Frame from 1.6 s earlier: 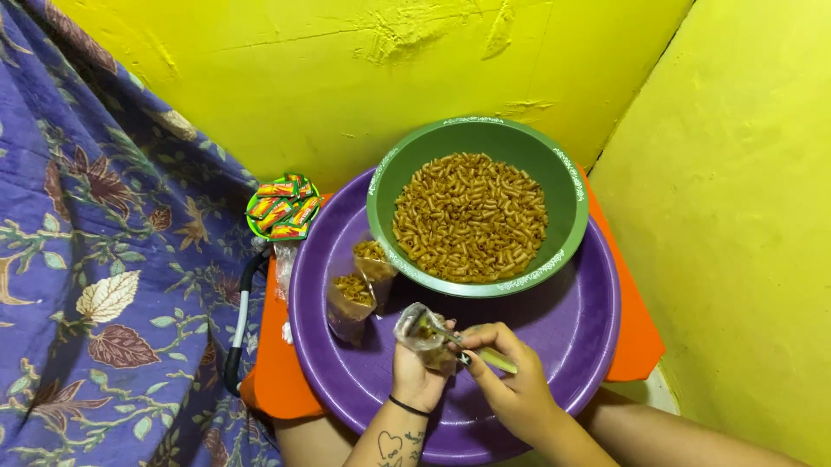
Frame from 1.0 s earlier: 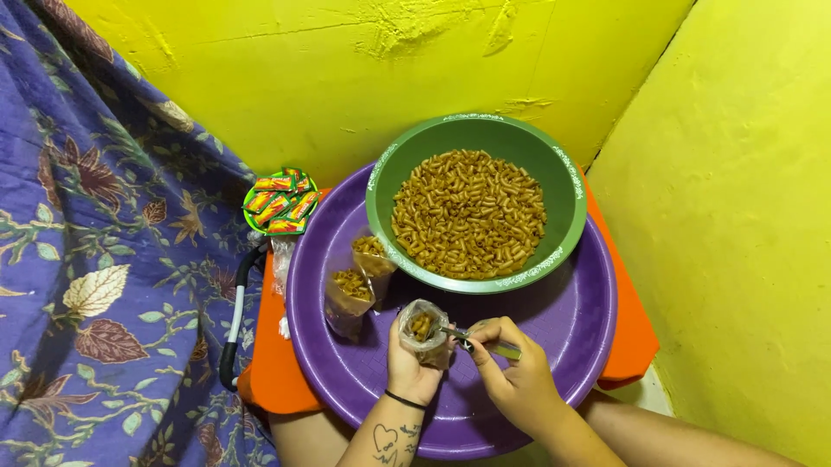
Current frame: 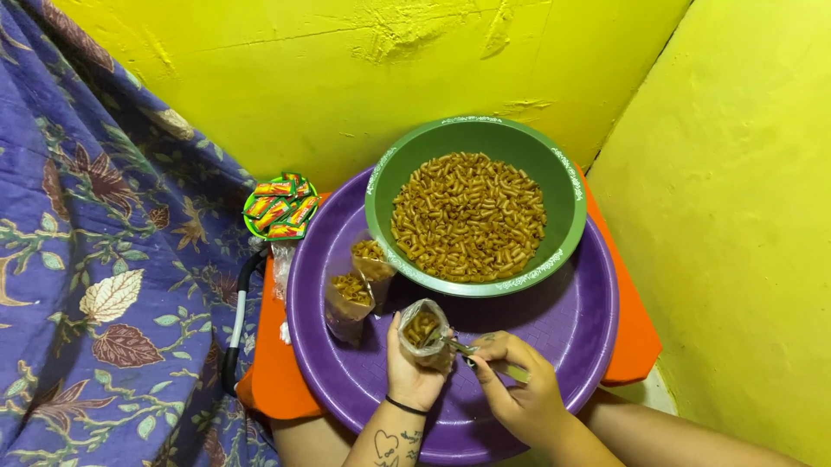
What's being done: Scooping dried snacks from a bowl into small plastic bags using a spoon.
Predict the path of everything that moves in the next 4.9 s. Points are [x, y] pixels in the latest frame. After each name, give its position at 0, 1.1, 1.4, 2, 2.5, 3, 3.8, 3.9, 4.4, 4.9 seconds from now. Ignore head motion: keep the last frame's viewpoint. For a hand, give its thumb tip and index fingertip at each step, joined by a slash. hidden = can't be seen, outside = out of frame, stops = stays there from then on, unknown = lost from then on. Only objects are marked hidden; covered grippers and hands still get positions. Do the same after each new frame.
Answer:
metal spoon: [465, 348] [466, 354] [468, 361] [462, 362] [465, 362] [465, 370] [496, 229] [486, 232] [472, 231] [492, 276]
right hand: [474, 365]/[478, 359] [470, 370]/[472, 366] [473, 375]/[481, 377] [467, 377]/[470, 375] [463, 378]/[469, 373] [471, 384]/[475, 384] [515, 230]/[510, 218] [500, 230]/[498, 221] [503, 218]/[501, 212] [526, 265]/[522, 255]

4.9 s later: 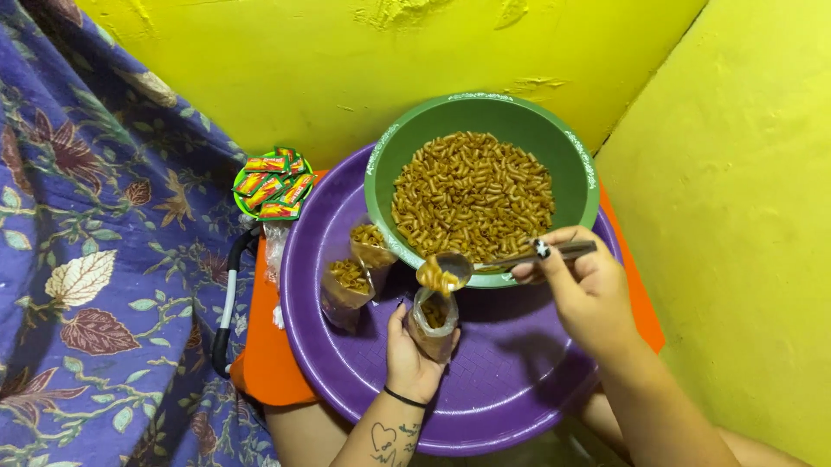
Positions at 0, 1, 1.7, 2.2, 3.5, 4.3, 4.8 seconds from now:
metal spoon: [506, 263] [523, 256] [492, 234] stops
small clear plastic snack bag: [434, 323] [426, 323] [424, 322] [426, 325] [435, 324] [442, 342] [432, 327]
left hand: [403, 307]/[430, 298] [400, 299]/[421, 303] [396, 297]/[421, 303] [397, 300]/[421, 306] [411, 306]/[435, 300] [428, 313]/[453, 309] [406, 310]/[430, 303]
right hand: [548, 255]/[544, 243] [545, 269]/[568, 241] [498, 334]/[487, 327] [525, 369]/[512, 348] [502, 360]/[502, 314] [461, 344]/[445, 331] [490, 381]/[483, 361]

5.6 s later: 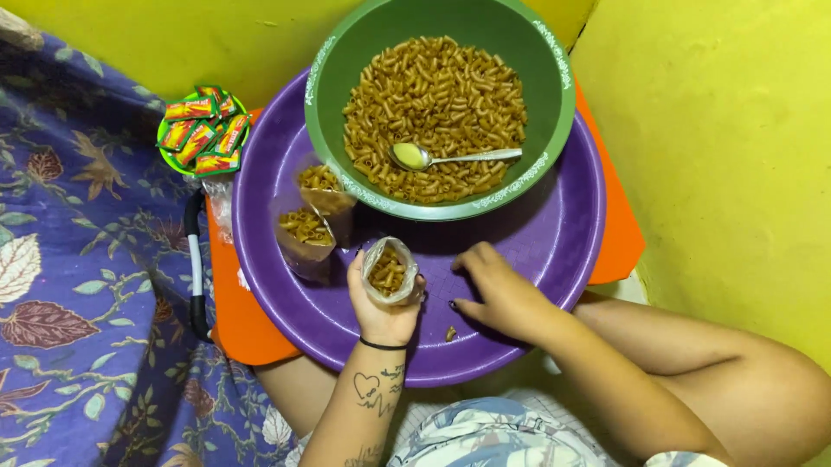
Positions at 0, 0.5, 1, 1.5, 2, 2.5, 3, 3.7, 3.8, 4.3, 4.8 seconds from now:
metal spoon: [452, 158] [452, 158] [452, 158] [449, 148] [440, 153] [448, 126] [459, 126] [442, 230] [431, 252] [436, 282] [444, 296]
small clear plastic snack bag: [390, 272] [389, 271] [407, 268] [404, 263] [401, 265] [401, 265] [402, 264] [404, 270] [405, 261] [402, 265] [404, 268]
left hand: [358, 246]/[382, 252] [358, 246]/[381, 252] [384, 246]/[412, 237] [374, 247]/[399, 236] [371, 248]/[396, 236] [372, 249]/[398, 237] [371, 249]/[397, 237] [373, 245]/[396, 244] [374, 247]/[397, 237] [376, 247]/[397, 240] [381, 250]/[405, 241]
right hand: [464, 306]/[459, 271] [462, 343]/[453, 337] [412, 274]/[400, 266] [486, 151]/[490, 148] [472, 156]/[477, 155] [463, 109]/[459, 115] [494, 94]/[487, 93] [469, 234]/[452, 222] [460, 271]/[437, 252] [445, 305]/[433, 299] [450, 316]/[441, 307]

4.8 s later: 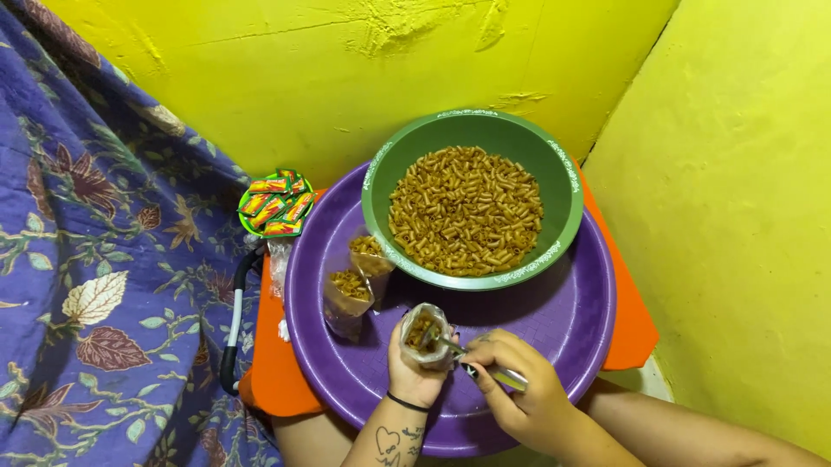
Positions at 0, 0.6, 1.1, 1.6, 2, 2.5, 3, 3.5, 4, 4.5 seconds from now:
metal spoon: [467, 355] [464, 361] [465, 351] [466, 347] [457, 364] [455, 363] [451, 362] [454, 354] [466, 351] [453, 348]

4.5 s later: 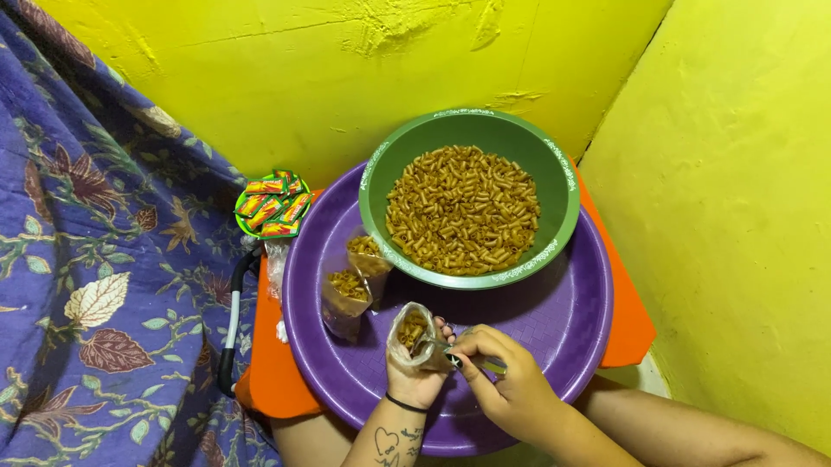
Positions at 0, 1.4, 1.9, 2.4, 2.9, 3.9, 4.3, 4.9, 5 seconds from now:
left hand: [403, 323]/[421, 312] [404, 326]/[428, 315] [400, 316]/[428, 313] [398, 318]/[424, 316] [401, 321]/[431, 316] stops

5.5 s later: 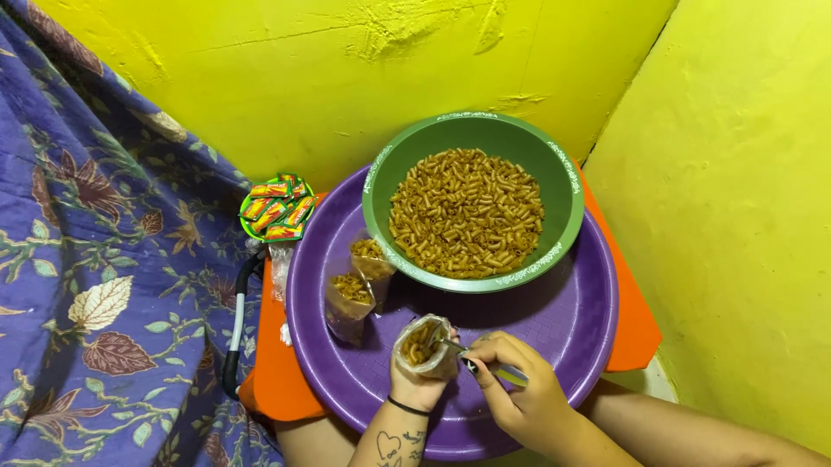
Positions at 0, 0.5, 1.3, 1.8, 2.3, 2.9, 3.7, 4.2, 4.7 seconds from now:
metal spoon: [467, 350] [460, 354] [517, 346] [437, 337] hidden hidden hidden hidden hidden
small clear plastic snack bag: [426, 348] [421, 349] [416, 354] [416, 355] [434, 350] [440, 351] [426, 360] [438, 367] [452, 341]
left hand: [406, 322]/[432, 320] [404, 322]/[429, 321] [395, 328]/[417, 328] [397, 326]/[418, 326] [444, 361]/[418, 333] [420, 353]/[407, 350] [413, 367]/[399, 346] [409, 363]/[427, 346] [431, 350]/[442, 313]
right hand: [473, 368]/[468, 365] [468, 361]/[462, 354] [542, 368]/[518, 348] [432, 356]/[446, 344] [453, 349]/[458, 336] [463, 350]/[472, 341] [452, 362]/[453, 349] [472, 363]/[441, 348] [504, 330]/[469, 298]

